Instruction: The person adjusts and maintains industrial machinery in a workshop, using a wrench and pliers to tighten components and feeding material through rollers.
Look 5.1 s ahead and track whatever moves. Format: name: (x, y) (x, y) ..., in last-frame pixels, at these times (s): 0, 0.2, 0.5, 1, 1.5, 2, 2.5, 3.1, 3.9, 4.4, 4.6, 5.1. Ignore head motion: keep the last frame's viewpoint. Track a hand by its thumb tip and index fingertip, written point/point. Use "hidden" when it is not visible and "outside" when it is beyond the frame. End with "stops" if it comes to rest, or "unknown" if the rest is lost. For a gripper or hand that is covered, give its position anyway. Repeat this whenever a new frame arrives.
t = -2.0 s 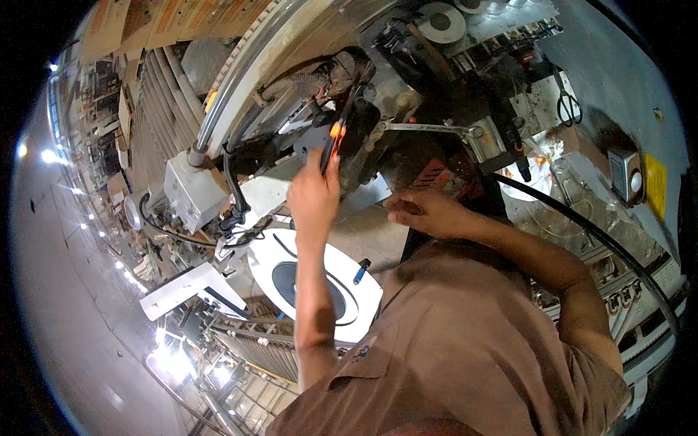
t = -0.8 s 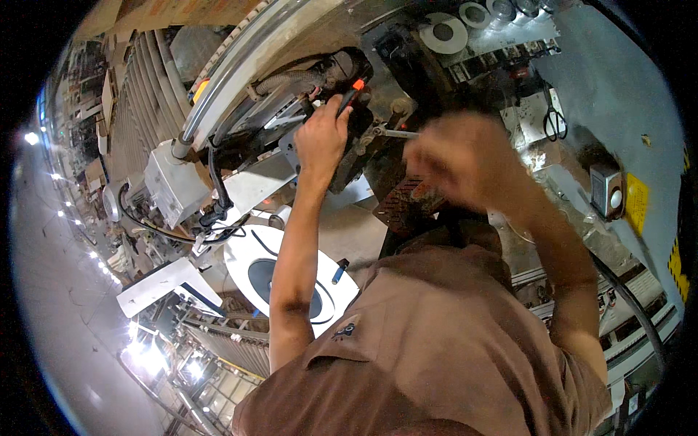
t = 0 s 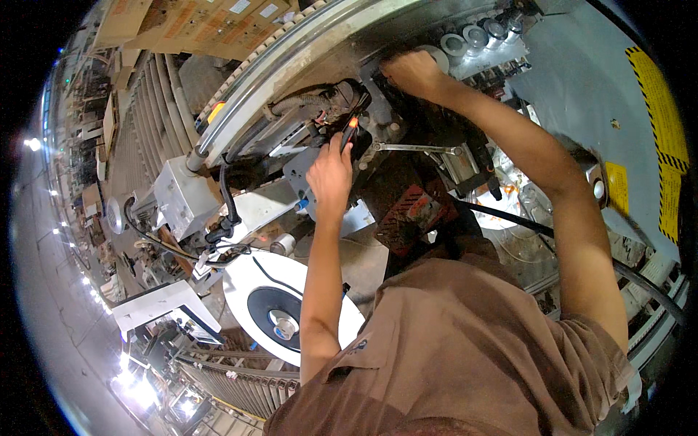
orange and black utility knife: (350, 130) (337, 159) (336, 200) (340, 207) (341, 210) (341, 224) (339, 212) (348, 200) (411, 230) (418, 226) (421, 220) (327, 203)
short black edge-banding strip: hidden hidden hidden hidden hidden (340, 296) (511, 282) (607, 245) hidden hidden hidden hidden
left hand: (347, 147)/(337, 139) (338, 176)/(327, 168) (340, 215)/(329, 209) (345, 224)/(335, 217) (344, 229)/(334, 221) (345, 238)/(338, 232) (344, 229)/(338, 223) (354, 216)/(344, 208) (416, 243)/(405, 231) (431, 229)/(418, 223) (433, 224)/(419, 217) (335, 206)/(339, 203)
right hand: (393, 75)/(395, 73) (396, 78)/(396, 74) (424, 78)/(421, 68) (464, 163)/(463, 156) (455, 114)/(464, 111) (378, 303)/(394, 290) (534, 247)/(522, 266) (575, 268)/(584, 262) (427, 230)/(421, 222) (441, 219)/(434, 216) (447, 207)/(440, 208) (461, 140)/(472, 117)

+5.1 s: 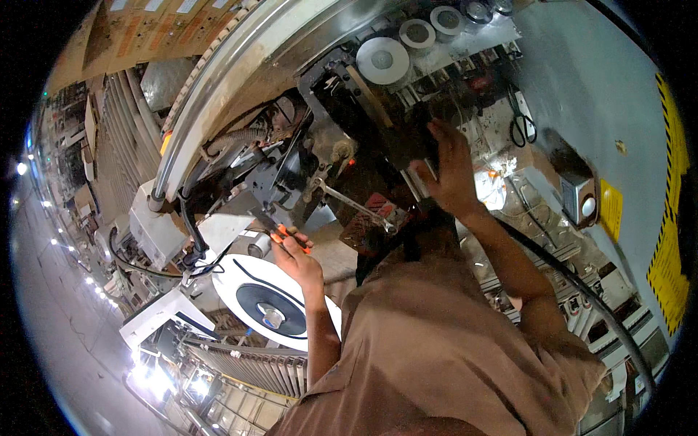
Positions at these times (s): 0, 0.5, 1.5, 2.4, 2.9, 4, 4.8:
orange and black utility knife: (279, 233) (270, 215) (271, 222) (275, 230) (276, 236) (276, 239) (273, 266)
left hand: (285, 239)/(292, 229) (275, 218)/(277, 209) (276, 224)/(278, 215) (276, 233)/(286, 228) (277, 241)/(285, 232) (275, 245)/(281, 235) (288, 264)/(287, 255)
right hand: (420, 158)/(436, 127) (417, 159)/(432, 126) (419, 158)/(433, 133) (362, 45)/(372, 34) (384, 39)/(398, 37) (418, 36)/(413, 25) (395, 179)/(397, 167)

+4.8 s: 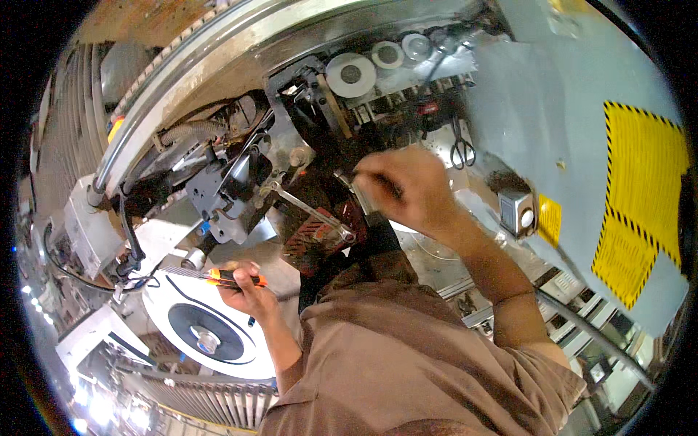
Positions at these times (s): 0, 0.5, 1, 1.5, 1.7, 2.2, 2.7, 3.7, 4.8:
orange and black utility knife: (220, 277) (238, 305) (194, 321) (247, 293) (235, 299) (234, 300) (222, 288) (276, 281) (370, 223)
long black edge-banding strip: (418, 96) (380, 220) (235, 292) (289, 335) (288, 326) (290, 313) (433, 312) hidden hidden
left hand: (238, 274)/(234, 266) (269, 304)/(257, 297) (193, 312)/(197, 313) (266, 292)/(259, 290) (254, 297)/(249, 295) (257, 307)/(253, 293) (218, 290)/(233, 281) (279, 294)/(283, 272) (369, 240)/(347, 232)
right hand: (364, 182)/(367, 170) (310, 331)/(310, 320) (331, 313)/(338, 303) (290, 388)/(290, 370) (288, 341)/(305, 321) (306, 328)/(314, 318) (369, 322)/(378, 310) (338, 302)/(338, 275) (395, 215)/(383, 206)

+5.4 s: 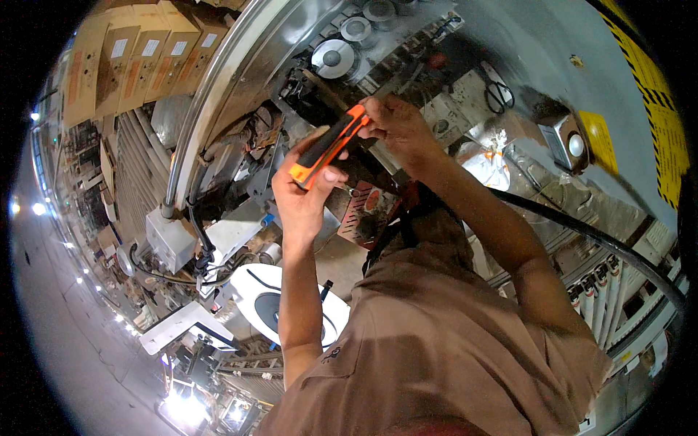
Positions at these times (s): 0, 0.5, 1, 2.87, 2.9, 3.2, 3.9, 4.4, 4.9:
orange and black utility knife: (336, 137) (313, 89) (318, 85) (323, 86) (324, 85) (337, 73) (342, 79) (338, 86) (344, 92)
left hand: (339, 162)/(328, 136) (323, 86)/(317, 86) (329, 81)/(320, 80) (331, 92)/(311, 95) (333, 91)/(312, 95) (332, 79)/(320, 84) (335, 79)/(328, 81) (329, 83)/(324, 82) (332, 86)/(327, 83)
right hand: (371, 104)/(358, 112) (362, 113)/(372, 92) (340, 120)/(351, 98) (400, 81)/(408, 65) (389, 86)/(395, 67) (357, 96)/(361, 88) (351, 103)/(343, 76) (349, 107)/(342, 84) (349, 108)/(343, 89)

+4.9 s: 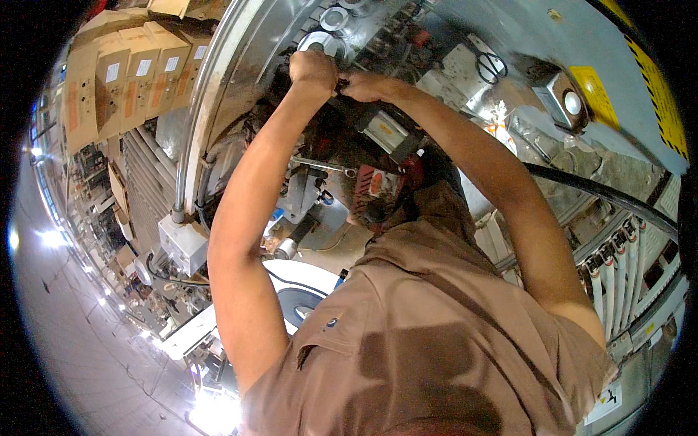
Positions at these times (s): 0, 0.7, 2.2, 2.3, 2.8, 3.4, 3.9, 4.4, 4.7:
orange and black utility knife: (335, 80) (334, 79) (331, 78) (334, 76) (331, 73) (335, 80) (333, 87) (331, 95) (349, 116)
left hand: (321, 75)/(317, 74) (323, 74)/(316, 75) (324, 72)/(313, 74) (326, 70)/(315, 72) (323, 72)/(313, 75) (325, 74)/(314, 75) (326, 68)/(317, 71) (331, 103)/(312, 97) (347, 125)/(327, 118)
right hand: (342, 95)/(335, 78) (338, 97)/(334, 78) (332, 99)/(330, 78) (334, 96)/(332, 74) (335, 99)/(328, 76) (335, 99)/(329, 75) (335, 88)/(341, 83) (368, 98)/(371, 79) (387, 125)/(390, 111)

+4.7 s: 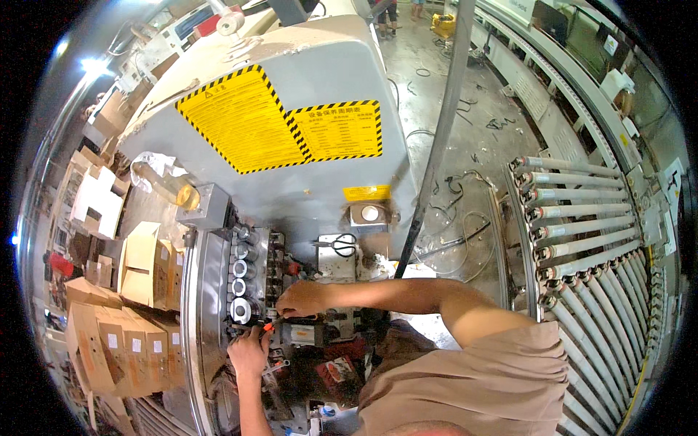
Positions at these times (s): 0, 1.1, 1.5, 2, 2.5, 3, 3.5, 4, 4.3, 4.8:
orange and black utility knife: (267, 328) (283, 339) (297, 338) (322, 329) (324, 336) (322, 342) (306, 339) (275, 340) (248, 334) (239, 310)
left hand: (268, 333)/(257, 335) (285, 343)/(274, 348) (298, 344)/(286, 348) (325, 334)/(313, 336) (329, 341)/(315, 346) (326, 347)/(313, 352) (312, 344)/(298, 351) (281, 347)/(271, 353) (251, 341)/(243, 344) (241, 314)/(233, 318)
right hand: (287, 320)/(286, 313) (356, 286)/(357, 281) (415, 305)/(416, 302) (384, 290)/(377, 274) (346, 318)/(345, 320) (345, 324)/(348, 317) (327, 310)/(323, 311) (338, 247)/(344, 262) (360, 308)/(360, 297) (295, 315)/(297, 308)

